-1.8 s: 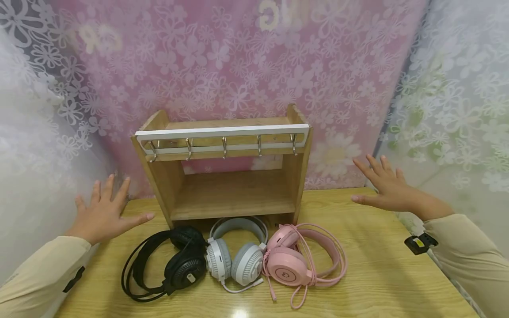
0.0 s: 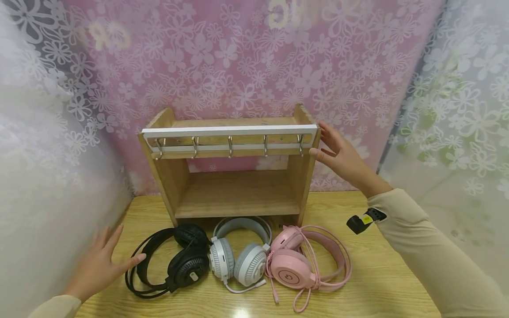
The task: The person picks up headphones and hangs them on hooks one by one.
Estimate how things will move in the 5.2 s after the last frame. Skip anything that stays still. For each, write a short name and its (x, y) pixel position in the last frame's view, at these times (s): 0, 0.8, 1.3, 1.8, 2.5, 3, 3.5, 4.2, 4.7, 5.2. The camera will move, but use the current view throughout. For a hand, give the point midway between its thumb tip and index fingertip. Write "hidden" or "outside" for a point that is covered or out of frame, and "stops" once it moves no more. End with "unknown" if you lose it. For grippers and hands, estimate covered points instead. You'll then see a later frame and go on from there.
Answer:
black headphones: (171, 261) (171, 261) (171, 261) (171, 261) (168, 259) (168, 259) (164, 258) (151, 255) (146, 252) hidden
left hand: (138, 237) (135, 258) (135, 267) (139, 267) (133, 270) (140, 272) (128, 270) (109, 263) (109, 257) unknown

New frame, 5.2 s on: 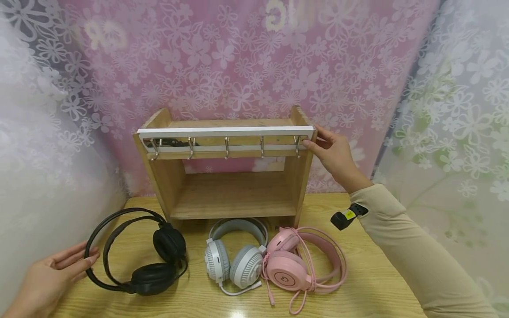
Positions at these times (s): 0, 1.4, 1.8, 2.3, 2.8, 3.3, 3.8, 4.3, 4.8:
black headphones: hidden (154, 231) (158, 220) (157, 209) (158, 206) (160, 204) stops

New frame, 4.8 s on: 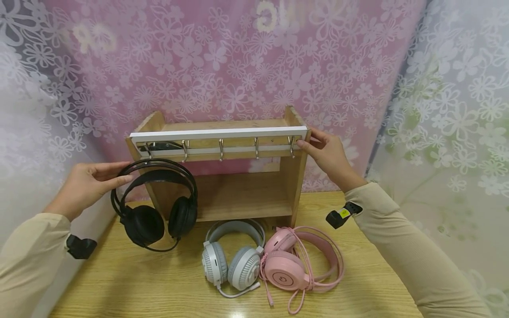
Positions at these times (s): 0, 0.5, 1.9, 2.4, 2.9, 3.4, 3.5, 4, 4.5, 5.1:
left hand: (136, 171) (129, 177) (122, 171) (129, 152) (142, 138) (142, 134) stops

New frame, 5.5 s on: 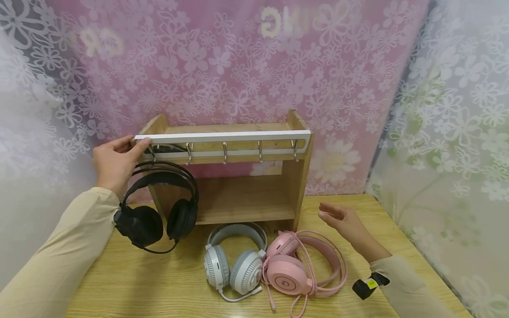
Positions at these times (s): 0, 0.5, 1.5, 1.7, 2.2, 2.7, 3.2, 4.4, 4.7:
pink headphones: (303, 267) (303, 267) (303, 267) (303, 267) (303, 267) (302, 264) (302, 263) (303, 255) (303, 251)
right hand: (325, 207) (342, 234) (348, 255) (347, 258) (346, 260) (345, 258) (341, 265) (349, 245) (347, 237)

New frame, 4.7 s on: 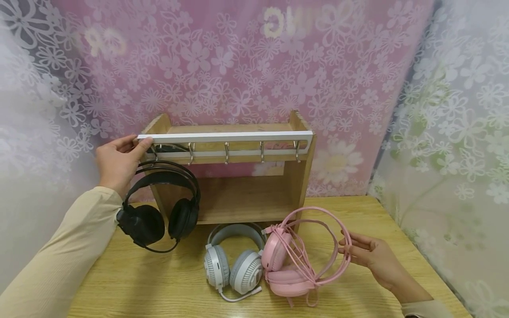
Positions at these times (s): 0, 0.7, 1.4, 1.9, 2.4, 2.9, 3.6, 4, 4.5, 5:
pink headphones: (304, 253) (302, 244) (275, 223) (251, 216) (232, 211) (227, 208) (226, 209) (227, 208) stops
right hand: (349, 238) (340, 219) (309, 192) (285, 184) (265, 178) (258, 175) stops

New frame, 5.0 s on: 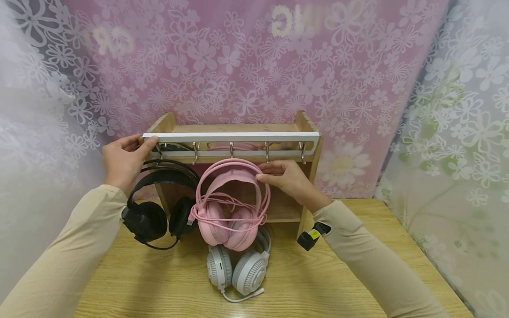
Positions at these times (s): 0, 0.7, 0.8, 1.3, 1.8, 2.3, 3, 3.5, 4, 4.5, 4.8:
right hand: (263, 173) (263, 175) (263, 175) (264, 176) (267, 178) (274, 187) (286, 220) (288, 245) (282, 251) (275, 246) (273, 246)

